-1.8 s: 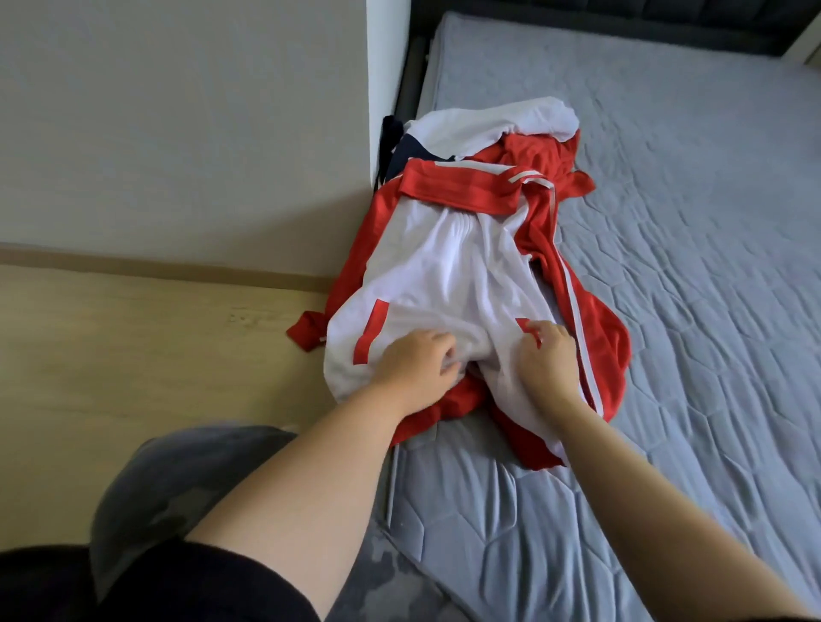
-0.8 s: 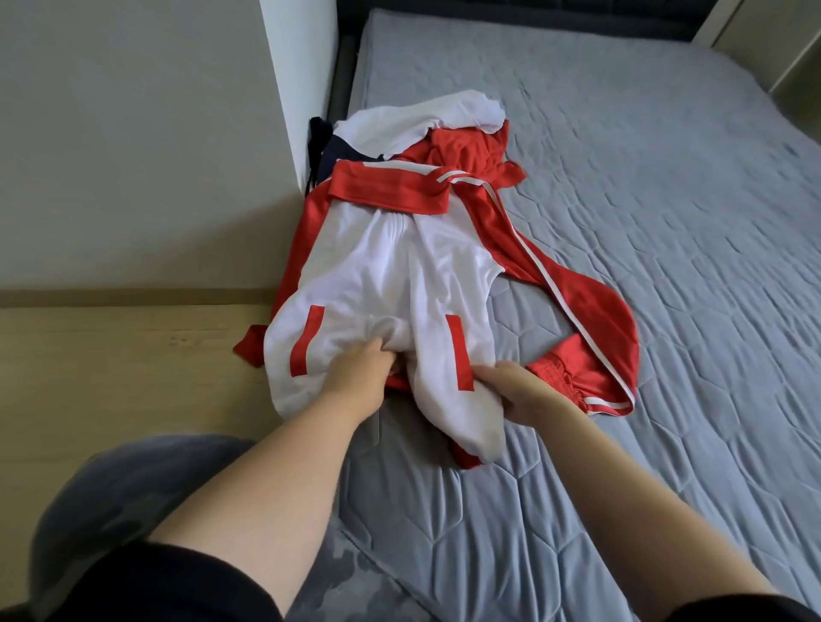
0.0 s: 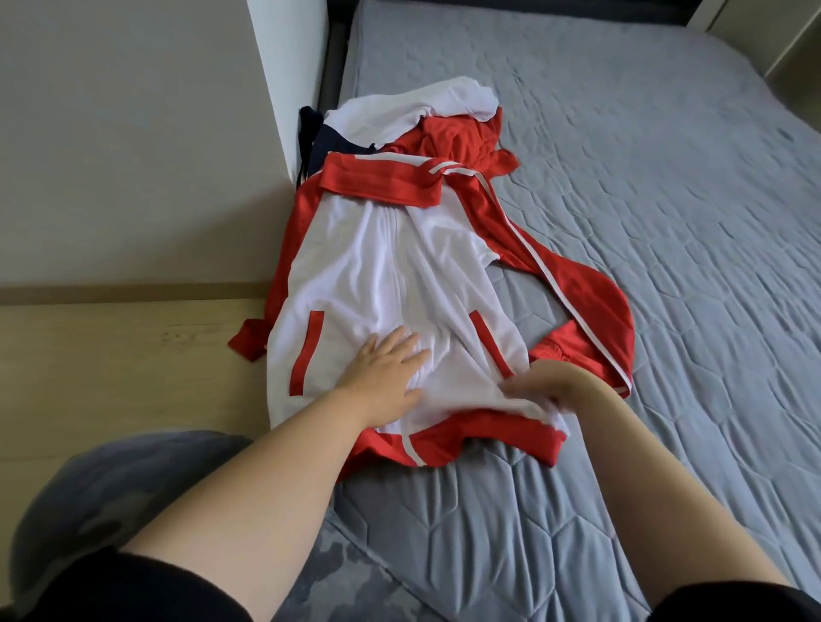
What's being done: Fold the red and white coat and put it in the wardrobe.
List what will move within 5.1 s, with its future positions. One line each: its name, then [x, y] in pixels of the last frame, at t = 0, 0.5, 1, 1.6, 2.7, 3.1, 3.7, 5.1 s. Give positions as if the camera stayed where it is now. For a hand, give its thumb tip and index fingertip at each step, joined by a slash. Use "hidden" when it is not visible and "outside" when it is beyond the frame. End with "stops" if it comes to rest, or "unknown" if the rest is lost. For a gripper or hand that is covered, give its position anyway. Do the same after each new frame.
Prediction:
red and white jacket: [398, 301] [404, 302] [407, 303] [407, 305] [412, 303] stops
left hand: [422, 384]/[429, 338] [423, 386]/[424, 345] [423, 384]/[425, 345] [407, 362]/[407, 339] [429, 345]/[426, 309] [488, 447]/[489, 371] [462, 363]/[475, 382] [447, 414]/[461, 417]
right hand: [497, 382]/[515, 386] [569, 289]/[553, 294] [492, 361]/[497, 363] [530, 296]/[530, 299] [535, 305]/[538, 320] [527, 372]/[522, 388] [539, 323]/[506, 328] [544, 434]/[525, 402]

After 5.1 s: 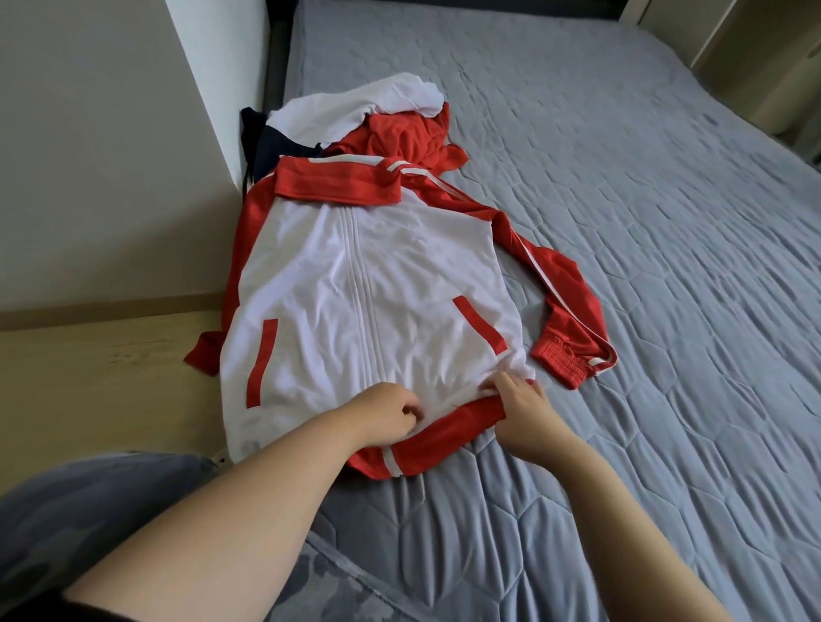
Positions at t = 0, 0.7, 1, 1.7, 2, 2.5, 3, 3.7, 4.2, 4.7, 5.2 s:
left hand: [409, 410]/[425, 412] [269, 373]/[229, 372] [270, 415]/[254, 431] [205, 436]/[199, 422] [330, 495]/[313, 448] [313, 472]/[324, 474] [318, 385]/[334, 386] [371, 401]/[357, 391] [346, 399]/[345, 422] [243, 356]/[248, 363] [244, 355]/[253, 362]
right hand: [505, 420]/[485, 390] [347, 352]/[342, 354] [340, 356]/[339, 358] [334, 350]/[340, 352] [352, 373]/[354, 376] [450, 464]/[426, 453] [433, 371]/[428, 382] [427, 406]/[422, 378] [419, 395]/[433, 409] [351, 345]/[366, 312] [309, 280]/[322, 253]

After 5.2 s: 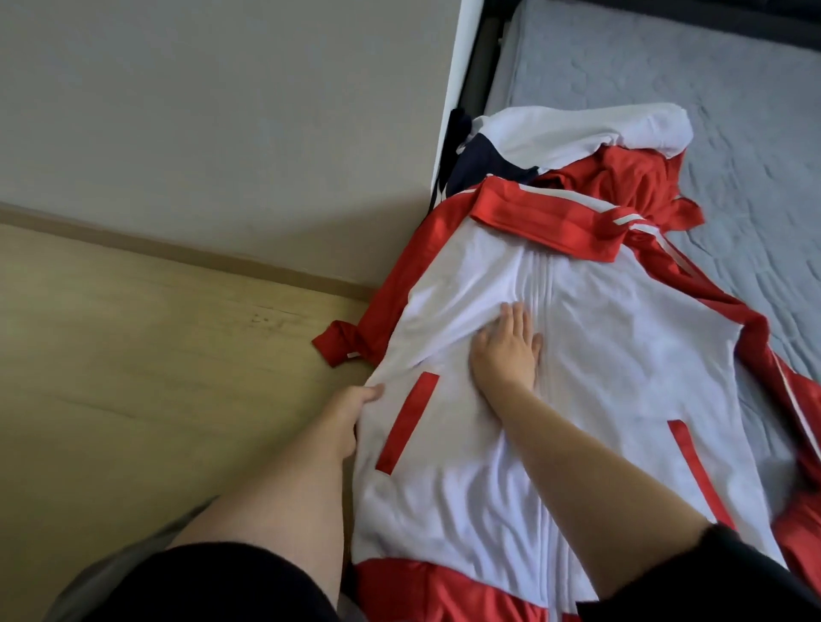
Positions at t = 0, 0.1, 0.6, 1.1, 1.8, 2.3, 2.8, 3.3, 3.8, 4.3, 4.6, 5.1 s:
red and white jacket: [552, 391] [549, 390] [546, 378] [545, 370] [541, 366] [539, 374] [570, 402] [572, 414] [576, 418] [567, 415] [564, 410] [568, 388]
left hand: [392, 387]/[397, 395] [387, 398]/[396, 405] [391, 280]/[416, 303] [336, 260]/[352, 249] [303, 227]/[322, 215] [445, 330]/[472, 299] [482, 387]/[513, 345] [483, 398]/[496, 402] [599, 479]/[598, 479] [533, 428]/[530, 419] [493, 365]/[491, 358] [434, 303]/[456, 285]
right hand: [487, 327]/[508, 298] [487, 333]/[508, 302] [484, 329]/[505, 302] [486, 334]/[504, 306] [486, 330]/[503, 305] [510, 318]/[495, 308] [639, 308]/[599, 314] [664, 429]/[691, 435] [655, 459]/[636, 452] [703, 479]/[700, 452] [561, 390]/[572, 349] [509, 368]/[536, 336]

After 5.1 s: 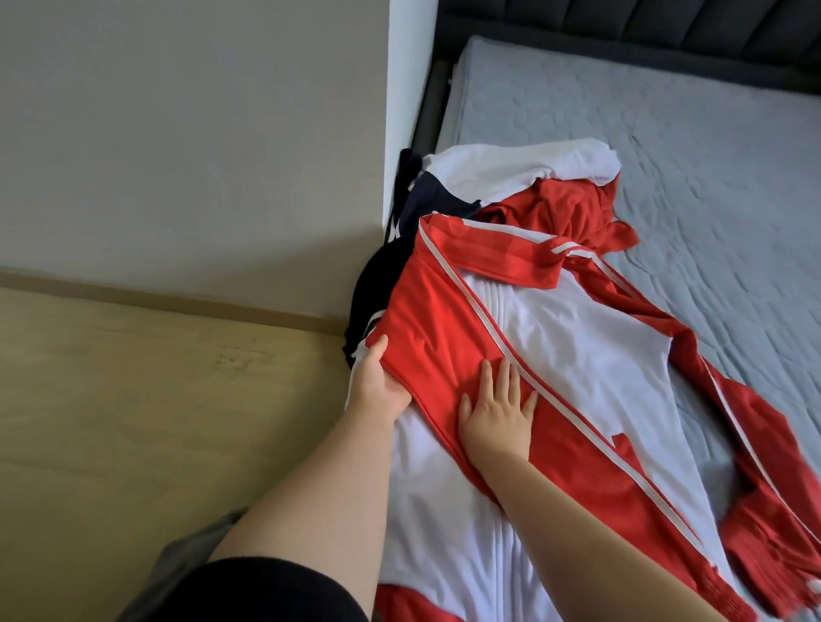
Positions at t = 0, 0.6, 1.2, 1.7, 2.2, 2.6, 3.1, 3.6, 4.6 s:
red and white jacket: [520, 410] [520, 409] [517, 423] [519, 436] [528, 449] [519, 447] [533, 457] [520, 445] [523, 445]
left hand: [387, 336]/[405, 319] [366, 345]/[344, 317] [441, 378]/[435, 334] [528, 477]/[531, 426] [488, 435]/[492, 427] [458, 446]/[461, 474] [396, 437]/[399, 470] [384, 506]/[379, 499] [505, 446]/[515, 394]
right hand: [465, 394]/[489, 360] [468, 394]/[488, 360] [480, 404]/[506, 363] [583, 456]/[621, 427] [576, 462]/[584, 454] [541, 473]/[552, 487] [452, 520]/[459, 543] [512, 465]/[529, 435] [614, 431]/[600, 426]

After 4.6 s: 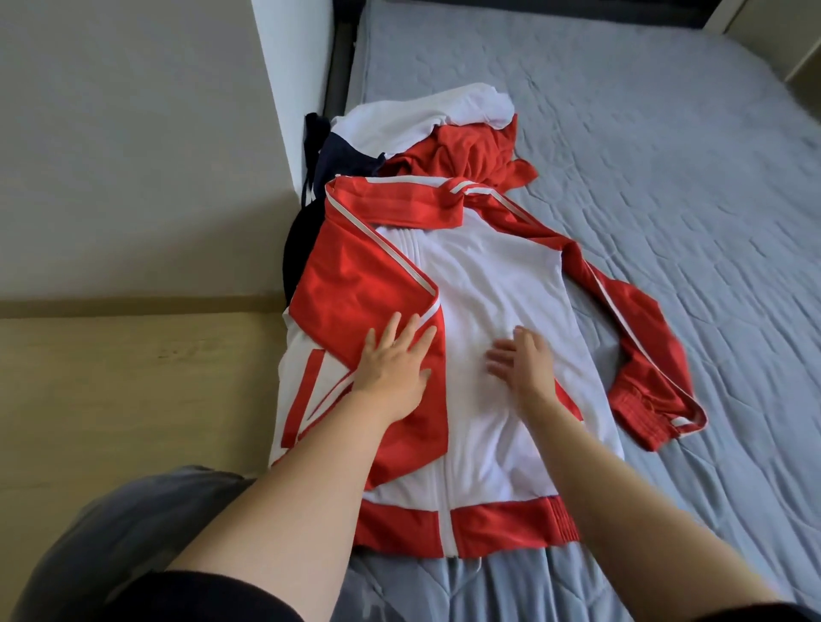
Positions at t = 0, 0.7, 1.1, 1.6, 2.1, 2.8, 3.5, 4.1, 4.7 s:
red and white jacket: [443, 359] [441, 356] [443, 356] [444, 357] [442, 360] [444, 356] [443, 344] [444, 319] [442, 330]
left hand: [427, 363]/[431, 318] [428, 350]/[425, 310] [420, 325]/[423, 306] [410, 312]/[419, 304] [368, 314]/[388, 318] [464, 348]/[458, 323] [465, 300]/[463, 304] [495, 208]/[483, 228] [471, 228]/[473, 244]
right hand: [515, 332]/[506, 332] [606, 284]/[578, 288] [584, 241]/[574, 243] [541, 322]/[529, 302] [503, 378]/[472, 367] [526, 264]/[528, 262] [546, 281]/[541, 277] [546, 281]/[549, 288] [549, 276]/[543, 280]

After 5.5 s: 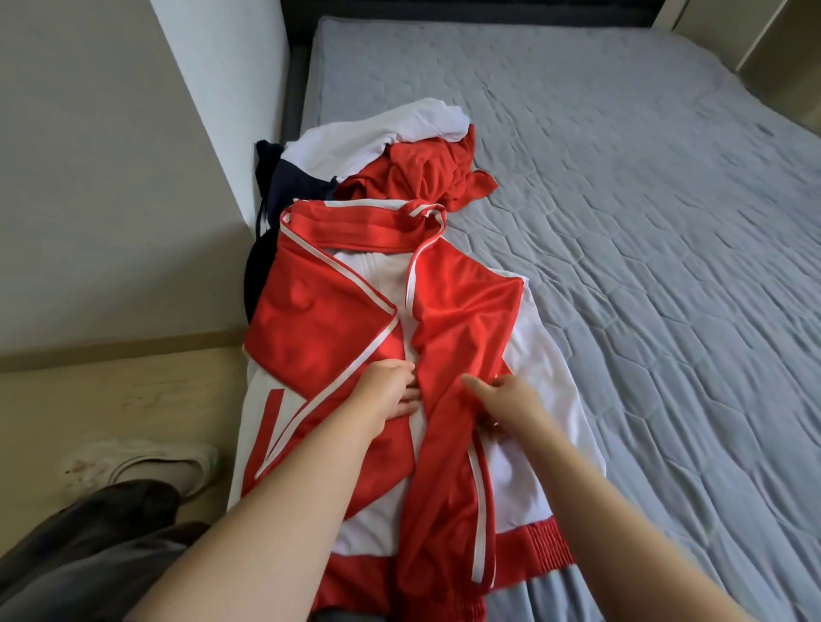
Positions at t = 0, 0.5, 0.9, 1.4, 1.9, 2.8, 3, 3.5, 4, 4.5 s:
left hand: [407, 375]/[424, 368] [412, 417]/[425, 411] [453, 426]/[464, 420] [467, 454]/[465, 452] [451, 433]/[462, 415] [391, 432]/[416, 390] [420, 428]/[447, 371] [397, 444]/[420, 428] [408, 401]/[394, 423] [404, 413]/[398, 423]
right hand: [461, 380]/[475, 406] [469, 360]/[452, 362] [478, 370]/[464, 360] [482, 414]/[492, 415] [485, 405]/[463, 401] [467, 411]/[511, 363] [497, 403]/[501, 386] [448, 473]/[461, 440] [511, 428]/[499, 439] [479, 409]/[501, 434]

